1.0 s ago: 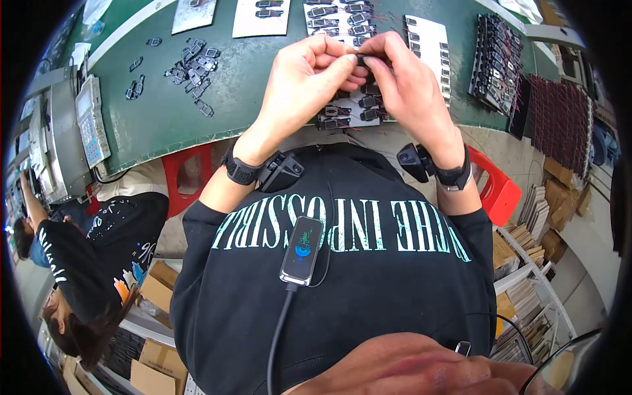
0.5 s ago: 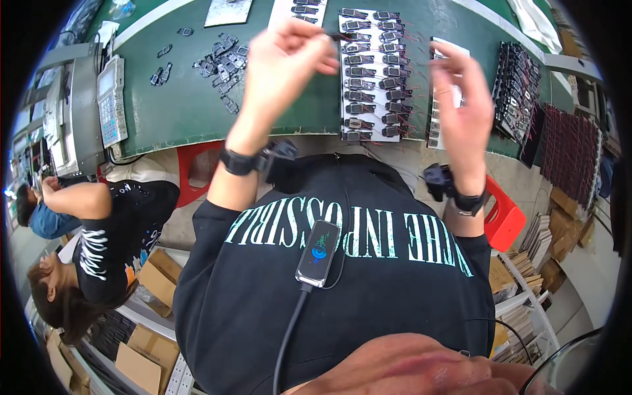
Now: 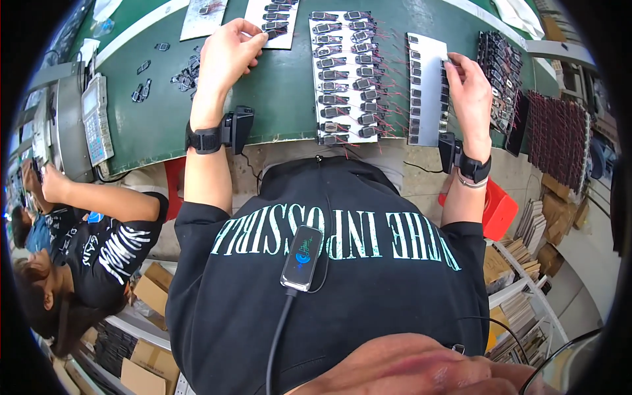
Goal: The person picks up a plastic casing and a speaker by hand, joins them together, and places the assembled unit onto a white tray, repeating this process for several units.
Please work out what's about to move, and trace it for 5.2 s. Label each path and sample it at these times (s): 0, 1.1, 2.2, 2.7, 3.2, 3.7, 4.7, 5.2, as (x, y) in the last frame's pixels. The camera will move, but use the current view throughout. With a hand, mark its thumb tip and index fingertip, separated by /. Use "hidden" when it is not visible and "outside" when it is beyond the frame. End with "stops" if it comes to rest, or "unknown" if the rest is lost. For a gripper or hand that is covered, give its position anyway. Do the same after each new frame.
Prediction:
black plastic casing with speaker: (274, 35) (263, 38) (286, 30) stops
black plastic casing: hidden hidden (198, 48) (397, 87) (392, 85) (385, 83) (386, 84) (385, 97)
small black speaker: (446, 64) (446, 64) (432, 65) (381, 69) (375, 72) (370, 70) hidden hidden
left hand: (264, 38)/(260, 38) (263, 40)/(267, 33) (226, 46)/(226, 36) (367, 65)/(371, 57) (364, 71)/(368, 64) stops
right hand: (452, 65)/(453, 56) (450, 63)/(451, 53) (436, 72)/(435, 58) (391, 80)/(391, 65) (387, 80)/(388, 68) (379, 76)/(378, 64) (381, 81)/(386, 69) (378, 84)/(378, 73)

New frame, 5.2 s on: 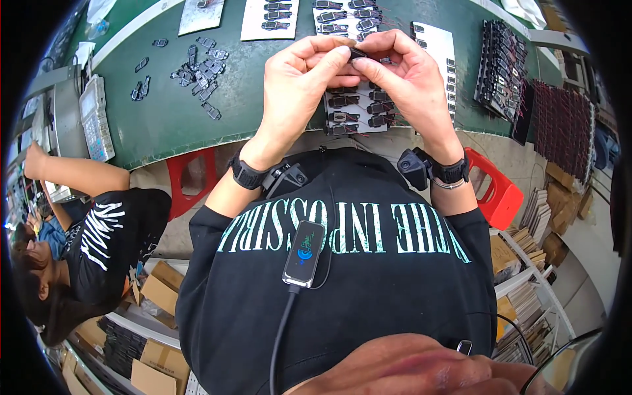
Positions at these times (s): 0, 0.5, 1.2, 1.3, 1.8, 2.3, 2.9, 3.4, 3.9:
black plastic casing: (357, 53) (348, 69) (232, 22) stops
black plastic casing: hidden hidden hidden hidden hidden hidden (343, 26) (367, 43) (371, 59)
small black speaker: hidden hidden hidden hidden (434, 46) (466, 48) (407, 76) (373, 46) (374, 62)
left hand: (340, 50)/(346, 43) (340, 71)/(342, 60) (238, 33)/(236, 33) (229, 33)/(228, 34) (169, 37)/(169, 35) (197, 38)/(197, 29) (317, 22)/outside (357, 45)/(367, 32) (360, 64)/(372, 49)
right hand: (361, 60)/(361, 50) (364, 74)/(361, 57) (445, 39)/(445, 29) (437, 34)/(436, 23) (441, 45)/(439, 39) (469, 54)/(470, 48) (419, 77)/(413, 57) (384, 55)/(382, 40) (385, 64)/(382, 49)

